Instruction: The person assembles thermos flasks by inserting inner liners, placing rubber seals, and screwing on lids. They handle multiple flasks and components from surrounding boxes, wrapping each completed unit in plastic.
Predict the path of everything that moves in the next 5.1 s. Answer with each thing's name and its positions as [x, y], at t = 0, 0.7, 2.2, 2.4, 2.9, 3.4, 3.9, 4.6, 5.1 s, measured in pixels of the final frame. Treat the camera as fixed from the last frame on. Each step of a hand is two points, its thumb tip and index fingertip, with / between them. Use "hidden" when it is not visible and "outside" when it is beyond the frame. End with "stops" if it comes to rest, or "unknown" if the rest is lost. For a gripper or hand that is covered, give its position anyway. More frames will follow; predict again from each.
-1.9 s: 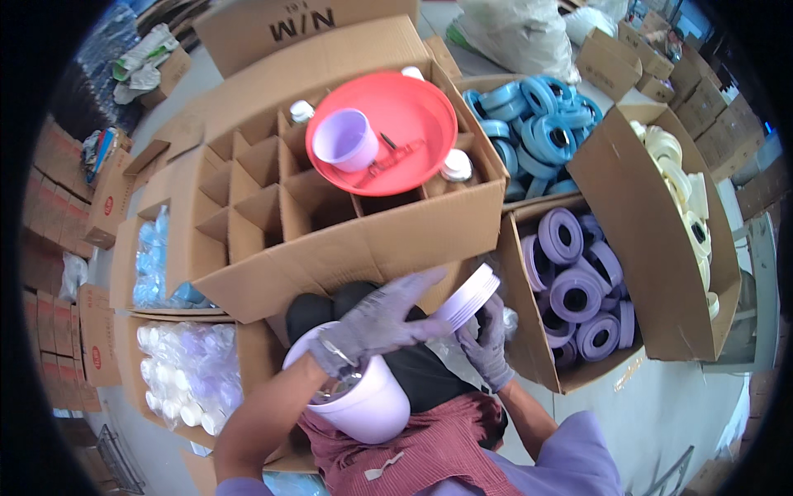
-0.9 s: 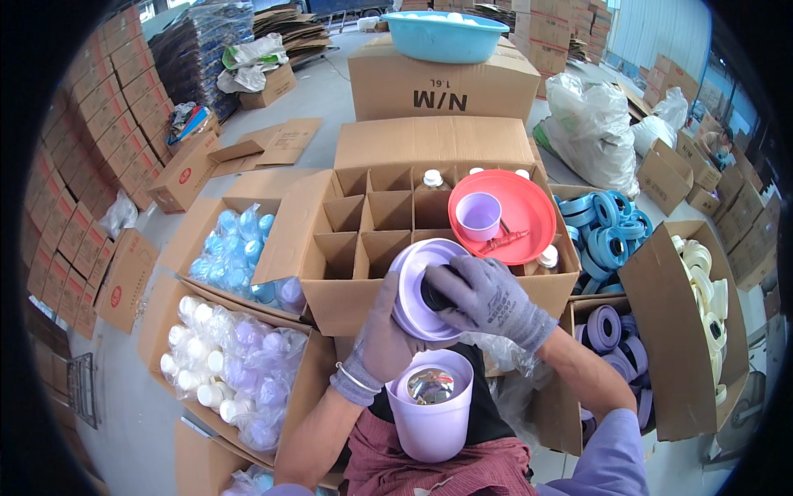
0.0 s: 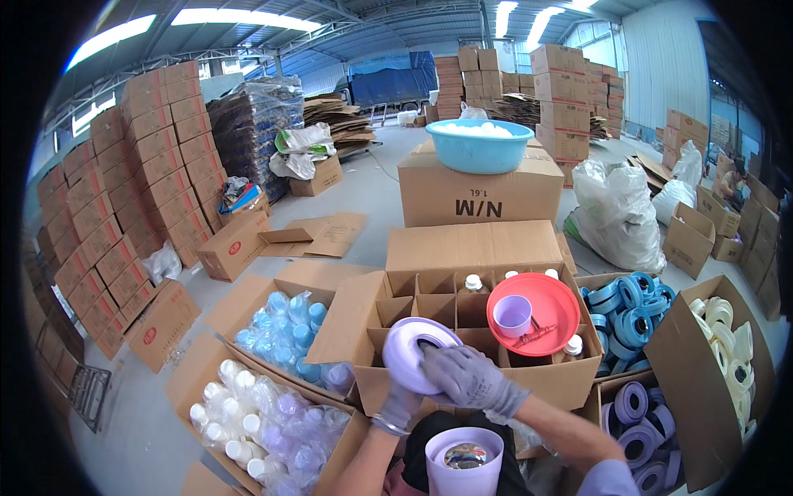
purple threaded flask base: [421, 355] [435, 376] [466, 371] [480, 359] [429, 357] [424, 355] [420, 356] [440, 369] [448, 433]
left hand: [439, 369]/[426, 339] [450, 376]/[440, 342] [473, 394]/[467, 358] [477, 393]/[484, 367] [428, 371]/[419, 356] [431, 365]/[409, 357] [437, 375]/[412, 356] [448, 390]/[422, 373] [443, 466]/[453, 432]
right hand: [433, 381]/[432, 357] [435, 421]/[431, 356] [475, 415]/[461, 351] [508, 341]/[470, 340] [470, 358]/[471, 323] [438, 384]/[446, 343] [451, 367]/[442, 363] [444, 393]/[440, 361] [491, 397]/[476, 399]

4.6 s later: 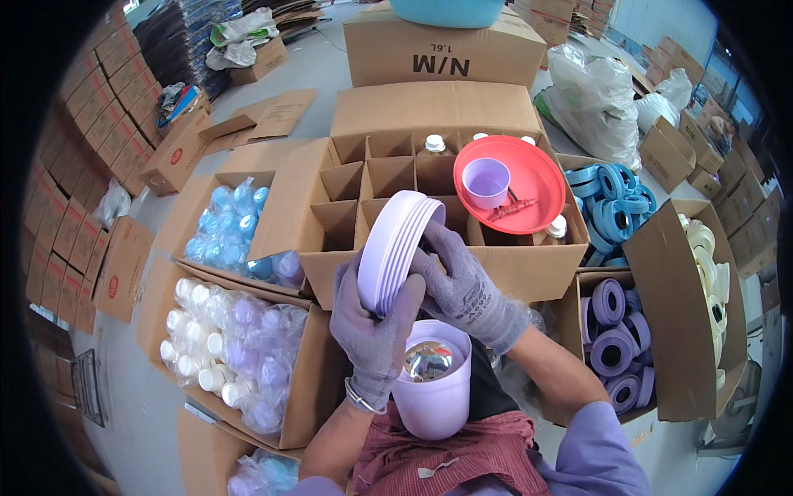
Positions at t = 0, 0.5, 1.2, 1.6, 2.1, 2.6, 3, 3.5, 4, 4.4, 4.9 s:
purple thermos flask body: [431, 386] [431, 386] [432, 394] [473, 417] [479, 390] [463, 383] [477, 385] [479, 354] [467, 380] [487, 353] [461, 389]
purple threaded flask base: [400, 253] [416, 334] [424, 338] [515, 368] [545, 373] [517, 332] [521, 333] [521, 310] [510, 321] [527, 322] [470, 333]
left hand: [412, 282]/[377, 260] [414, 377]/[423, 334] [412, 340]/[418, 318] [443, 408]/[441, 389] [454, 392]/[475, 375] [407, 348]/[412, 333] [400, 341]/[409, 333] [411, 339]/[417, 322] [400, 342]/[412, 337] [407, 337]/[412, 323] [417, 379]/[393, 334]
right hand: [408, 285]/[400, 242] [464, 285]/[445, 286] [446, 345]/[428, 332] [498, 390]/[502, 360] [541, 319]/[507, 332] [493, 309]/[489, 266] [518, 321]/[485, 278] [515, 272]/[487, 266] [528, 367]/[474, 285] [537, 325]/[511, 274] [464, 315]/[454, 317]

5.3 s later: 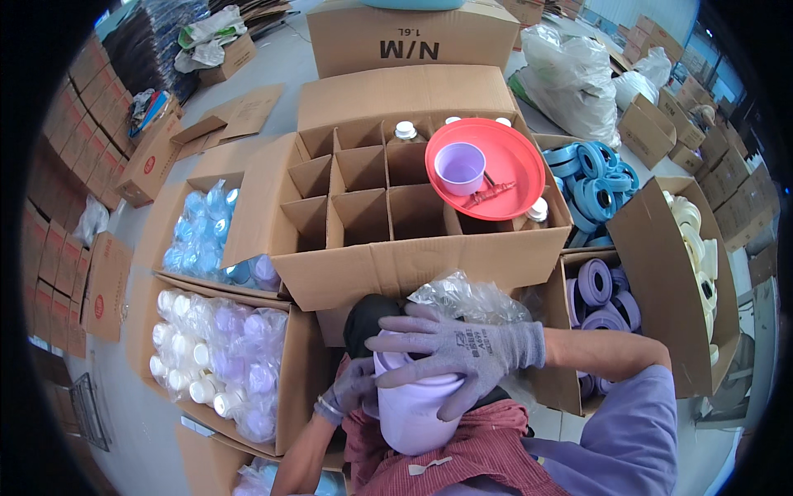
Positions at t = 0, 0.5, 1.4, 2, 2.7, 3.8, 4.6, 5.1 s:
purple thermos flask body: [418, 399] [410, 380] [438, 389] [434, 396] [420, 383] [395, 376] [365, 360] [410, 394]
purple threaded flask base: [415, 357] [398, 328] [441, 341] [446, 357] [415, 333] [377, 326] [348, 438] hidden
purple cup lid: [460, 167] [460, 167] [460, 167] [460, 167] [460, 167] [461, 164] [391, 245] [385, 329]
red two-pronged wrench: [489, 192] [489, 192] [480, 307] [435, 323] [483, 195] stops
left hand: [381, 384]/[399, 365] [341, 316]/[341, 301] [410, 335]/[419, 318] [410, 359]/[414, 318] [409, 333]/[404, 309] [341, 376]/[358, 381] [296, 331]/[301, 303] [310, 342]/[322, 324]
right hand: [445, 410]/[385, 375] [407, 350]/[394, 290] [455, 305]/[464, 321] [426, 348]/[419, 331] [487, 218]/[485, 189] [460, 190]/[464, 141] [375, 220]/[357, 245] [488, 304]/[498, 289]

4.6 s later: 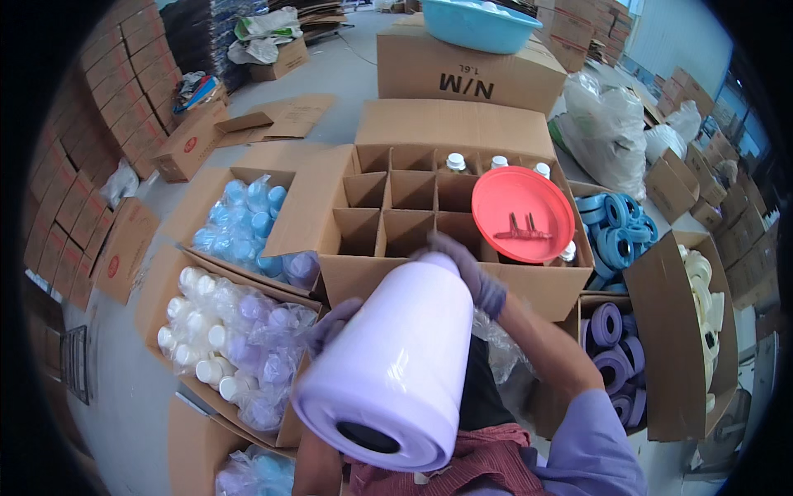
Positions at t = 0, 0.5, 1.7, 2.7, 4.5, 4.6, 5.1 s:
purple thermos flask body: [396, 363] [426, 405] [426, 405] [426, 405] hidden hidden hidden
purple cup lid: [436, 264] [418, 339] [418, 339] [418, 339] hidden hidden hidden
clear plastic bag: [496, 341] [496, 341] [388, 266] [442, 317] hidden hidden hidden
blue thermos flask body: hidden hidden hidden hidden [291, 228] [290, 222] [415, 263]
blue cup lid: hidden hidden hidden hidden [273, 210] [268, 207] [338, 353]
left hand: [341, 323]/[349, 300] [348, 338]/[360, 324] [347, 355]/[352, 349] [358, 415]/[361, 408] [282, 220]/[260, 205] [276, 217]/[253, 199] [337, 358]/[318, 342]
right hand: [429, 238]/[407, 257] [512, 333]/[522, 321] [471, 309]/[471, 298] [485, 413]/[471, 402] [324, 253]/[330, 248] [324, 251]/[329, 246] [482, 201]/[457, 198]

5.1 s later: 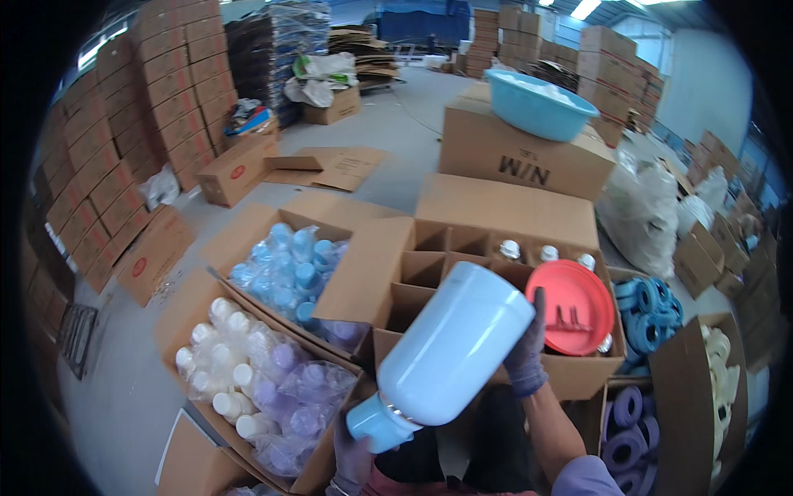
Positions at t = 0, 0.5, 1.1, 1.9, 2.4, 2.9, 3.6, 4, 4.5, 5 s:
red two-pronged wrench: [567, 325] [567, 325] [500, 316] stops
round red tray: [569, 308] [569, 308] [470, 307] [461, 305] stops
blue thermos flask body: [456, 343] [455, 456] [455, 456] [455, 456] [406, 473] [415, 444] [457, 433] [477, 451] [476, 465] [476, 465]
blue cup lid: [378, 424] [551, 319] [475, 321] stops
silver glass liner: hidden hidden [550, 303] [498, 337] [468, 483] [464, 435] [476, 438] [481, 439] stops
blue threaded flask base: hidden hidden hidden hidden hidden hidden hidden [646, 335] [597, 324] [504, 348]
left hand: [380, 431]/[358, 411] [542, 348]/[553, 296] [438, 360]/[441, 322] [431, 293]/[453, 271] [369, 467]/[364, 447] [406, 463]/[400, 440] [438, 416]/[435, 396] [487, 447]/[468, 434] [586, 366]/[582, 307] [511, 384]/[494, 348]
right hand: [533, 298]/[511, 292] [573, 390]/[559, 396] [538, 300]/[542, 287] [543, 425]/[559, 386] outside/[481, 458] [468, 471]/[486, 410] [511, 495]/[523, 468] [626, 350]/[632, 345] [630, 333]/[621, 313] [540, 374]/[547, 342]

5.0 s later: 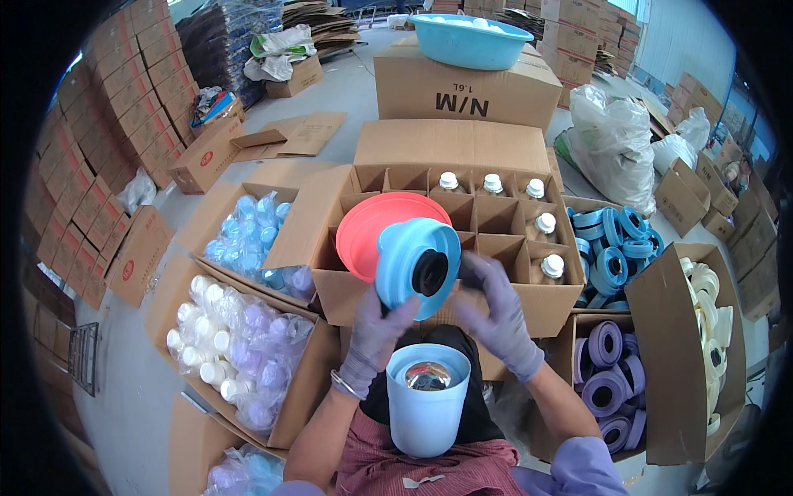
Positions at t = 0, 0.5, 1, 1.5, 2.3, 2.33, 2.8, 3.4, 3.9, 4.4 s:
blue thermos flask body: [426, 402] [426, 402] [426, 402] [426, 402] [419, 422] [420, 421] [447, 430] [450, 402] [431, 397] [439, 387]
blue threaded flask base: [419, 269] [411, 272] [412, 264] [411, 335] [419, 375] [421, 376] [497, 396] [523, 404] [490, 367] [504, 371]
left hand: [427, 306]/[412, 272] [410, 312]/[405, 284] [423, 310]/[385, 258] [405, 377]/[414, 325] [451, 405]/[433, 375] [448, 402]/[434, 375] [433, 418]/[437, 399] [420, 404]/[433, 388] [391, 373]/[403, 375] [396, 374]/[411, 361]
right hand: [460, 295]/[460, 259] [423, 301]/[442, 244] [415, 298]/[431, 243] [464, 316]/[453, 328] [430, 351]/[402, 351] [432, 348]/[405, 351] [481, 426]/[486, 394] [515, 350]/[491, 355] [499, 360]/[471, 333] [503, 339]/[485, 323]

